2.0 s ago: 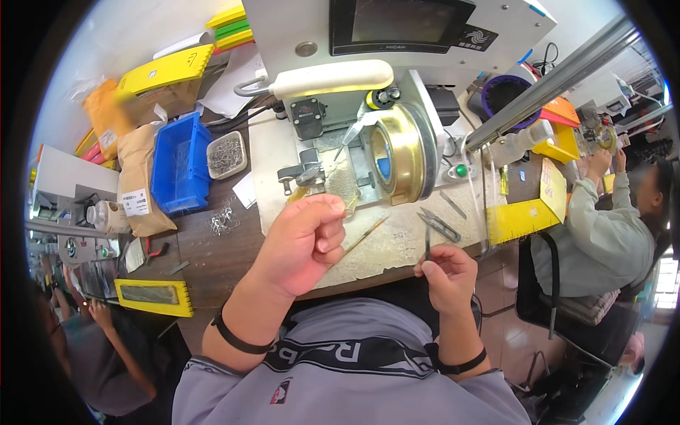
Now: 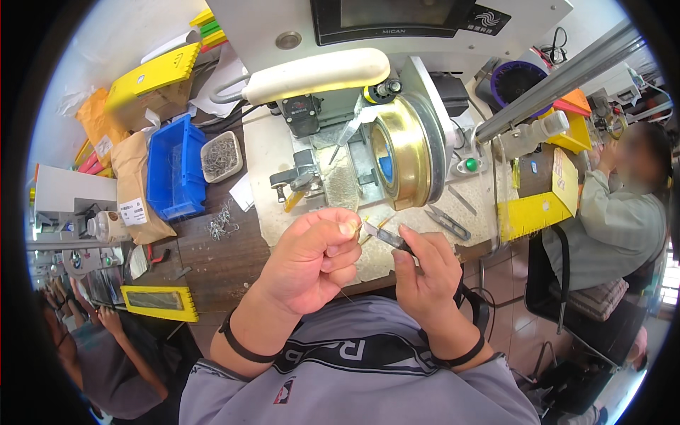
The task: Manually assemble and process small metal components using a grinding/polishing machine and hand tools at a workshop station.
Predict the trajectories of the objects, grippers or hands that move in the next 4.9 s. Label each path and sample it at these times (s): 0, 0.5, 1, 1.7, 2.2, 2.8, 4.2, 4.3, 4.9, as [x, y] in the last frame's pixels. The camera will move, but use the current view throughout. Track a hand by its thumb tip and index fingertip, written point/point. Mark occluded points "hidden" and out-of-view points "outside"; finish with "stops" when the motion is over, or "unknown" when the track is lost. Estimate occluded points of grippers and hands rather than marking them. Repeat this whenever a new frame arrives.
black-handled scalpel: [390, 239] [391, 238] [392, 237] [394, 242] [392, 239] [400, 237] [366, 249] [404, 239] [404, 239]
thin line with small metal hook: [359, 226] [360, 226] [362, 226] [363, 228] [364, 227] [369, 231] [312, 221] [312, 221] [282, 229]
left hand: [348, 225]/[350, 229] [350, 226]/[351, 230] [352, 226]/[354, 230] [353, 228]/[353, 233] [355, 228]/[356, 230] [359, 234]/[361, 235] [305, 221]/[302, 227] [303, 223]/[300, 229] [271, 239]/[266, 237]
right hand: [396, 248]/[403, 225] [398, 248]/[404, 226] [399, 248]/[407, 226] [402, 252]/[409, 231] [402, 251]/[407, 230] [407, 251]/[414, 229] [374, 236]/[370, 228] [367, 221]/[352, 217] [305, 312]/[308, 306]

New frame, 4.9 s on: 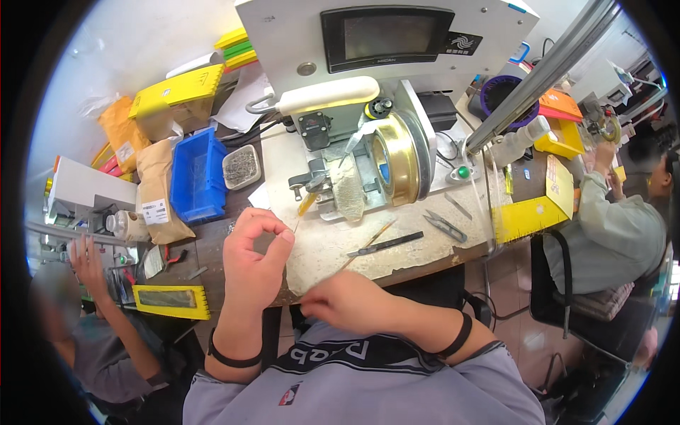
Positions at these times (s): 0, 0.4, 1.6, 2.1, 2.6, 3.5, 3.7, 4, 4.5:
thin line with small metal hook: [296, 228] [326, 255] [333, 201] [341, 186] [331, 183] [331, 182] [328, 184] [335, 179] [334, 179]
left hand: [287, 235]/[283, 233] [318, 259]/[314, 257] [303, 203]/[300, 190] [334, 183]/[329, 179] [288, 174]/[291, 180] [287, 212]/[282, 204] [319, 230]/[302, 202] [316, 227]/[303, 200] [312, 223]/[302, 202]
right hand: [314, 306]/[317, 303] [337, 252]/[328, 254] [346, 201]/[341, 204] [356, 184]/[349, 190] [342, 179]/[341, 183] [336, 179]/[337, 183] [334, 179]/[334, 182] [353, 173]/[341, 176] [356, 170]/[339, 174]

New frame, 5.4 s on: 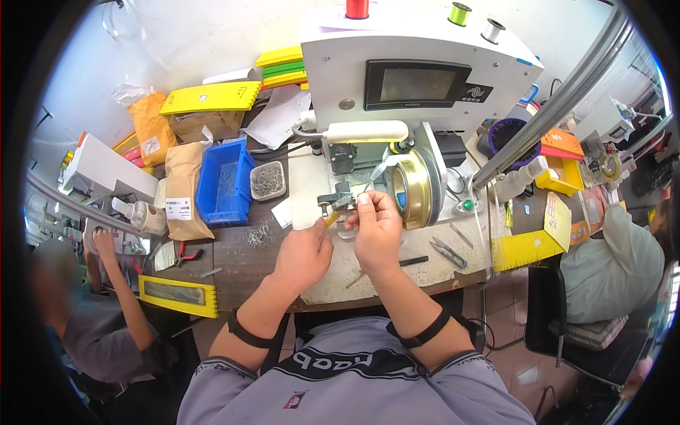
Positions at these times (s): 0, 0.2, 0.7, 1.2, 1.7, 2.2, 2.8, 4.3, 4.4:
thin line with small metal hook: [354, 200] [352, 199] [352, 199] [352, 200] [356, 201] [356, 204] [352, 224] [317, 201] [317, 201]
left hand: [326, 239]/[322, 218] [325, 223]/[321, 222] [328, 210]/[324, 227] [327, 213]/[322, 224] [325, 229]/[320, 228] [327, 243]/[325, 222] [328, 245]/[330, 227] [311, 201]/[303, 209] [310, 200]/[302, 208]
right hand: [362, 196]/[358, 198] [358, 197]/[356, 199] [357, 197]/[356, 200] [357, 199]/[356, 202] [372, 199]/[359, 197] [367, 207]/[359, 202] [356, 232]/[350, 229] [395, 280]/[396, 280] [395, 280]/[397, 280]

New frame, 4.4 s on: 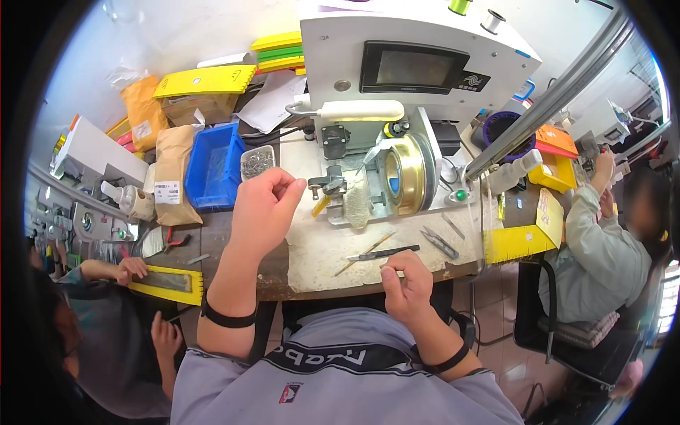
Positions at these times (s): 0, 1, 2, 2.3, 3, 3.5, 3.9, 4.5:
thin line with small metal hook: [308, 184] [315, 192] [308, 187] [306, 185] [338, 216] [352, 186] [356, 180] [356, 188]
left hand: [301, 183]/[293, 191] [308, 193]/[302, 202] [301, 189]/[289, 200] [300, 187]/[288, 198] [287, 170]/[276, 157] [330, 165]/[331, 158] [348, 179]/[353, 175] [345, 190]/[347, 186]
right hand: [386, 267]/[387, 268] [360, 252]/[361, 254] [326, 205]/[319, 188] [325, 198]/[316, 185] [335, 220]/[340, 213] [357, 186]/[351, 187] [354, 175]/[350, 173] [365, 187]/[356, 192]

